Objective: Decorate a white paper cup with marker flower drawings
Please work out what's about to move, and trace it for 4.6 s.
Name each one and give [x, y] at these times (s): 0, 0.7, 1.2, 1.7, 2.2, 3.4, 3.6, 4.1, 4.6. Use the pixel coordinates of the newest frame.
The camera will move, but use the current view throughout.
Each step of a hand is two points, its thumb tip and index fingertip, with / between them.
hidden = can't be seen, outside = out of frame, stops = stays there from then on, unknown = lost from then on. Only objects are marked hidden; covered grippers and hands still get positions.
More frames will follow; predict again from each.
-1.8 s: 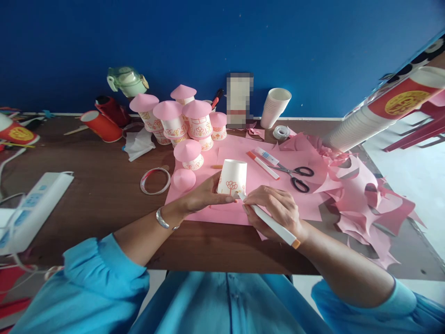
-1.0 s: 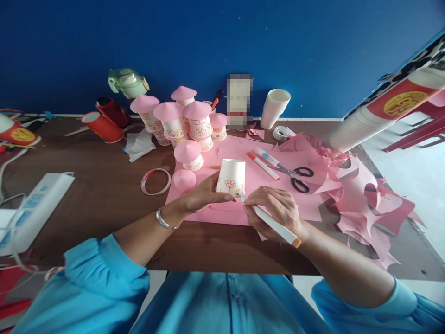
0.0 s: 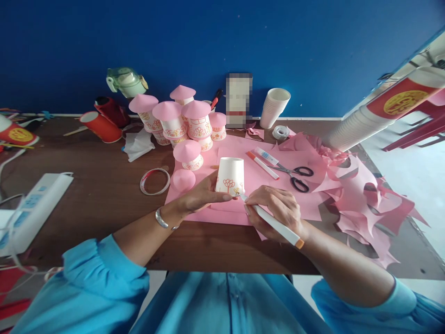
left hand: [233, 199]/[238, 182] [234, 199]/[238, 182] [233, 196]/[238, 182] [231, 187]/[238, 176] [235, 195]/[239, 179] stops
right hand: [249, 202]/[245, 207] [249, 202]/[248, 207] [252, 201]/[250, 206] [249, 198]/[246, 195] [251, 199]/[249, 197] [247, 200]/[244, 204] stops

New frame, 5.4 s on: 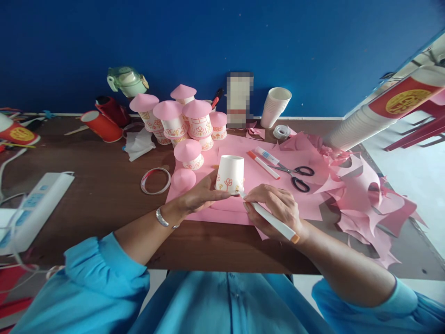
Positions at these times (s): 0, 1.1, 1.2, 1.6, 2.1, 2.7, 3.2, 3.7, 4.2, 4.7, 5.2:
white marker with orange end: [270, 218] [270, 217] [270, 217] [271, 218] [280, 216] [271, 213] [275, 215] [273, 219] stops
right hand: [248, 199]/[245, 204] [248, 198]/[246, 203] [248, 199]/[244, 203] [248, 201]/[244, 206] [256, 198]/[252, 198] [248, 197]/[245, 193] [252, 199]/[248, 195] [249, 201]/[247, 205] stops

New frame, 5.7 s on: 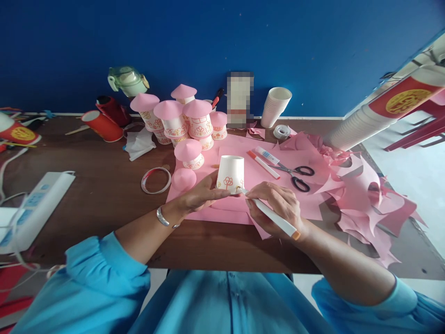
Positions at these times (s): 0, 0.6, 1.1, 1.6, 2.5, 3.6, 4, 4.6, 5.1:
right hand: [250, 197]/[247, 200] [249, 201]/[245, 204] [249, 201]/[244, 204] [247, 200]/[244, 204] [253, 202]/[248, 204] [244, 204]/[240, 198] [251, 200]/[247, 198] stops

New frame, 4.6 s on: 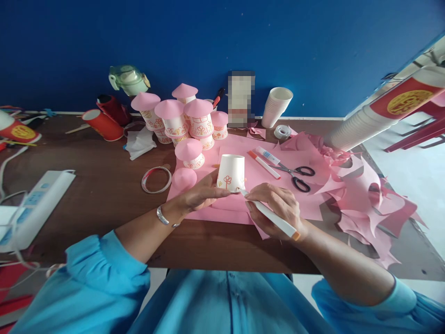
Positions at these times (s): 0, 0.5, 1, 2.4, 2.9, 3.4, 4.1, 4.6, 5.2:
right hand: [249, 198]/[246, 201] [249, 199]/[243, 201] [251, 197]/[246, 198] [251, 197]/[247, 202] [251, 199]/[246, 202] [249, 198]/[245, 202] [249, 201]/[244, 204] [255, 196]/[250, 192] [246, 202]/[242, 197]

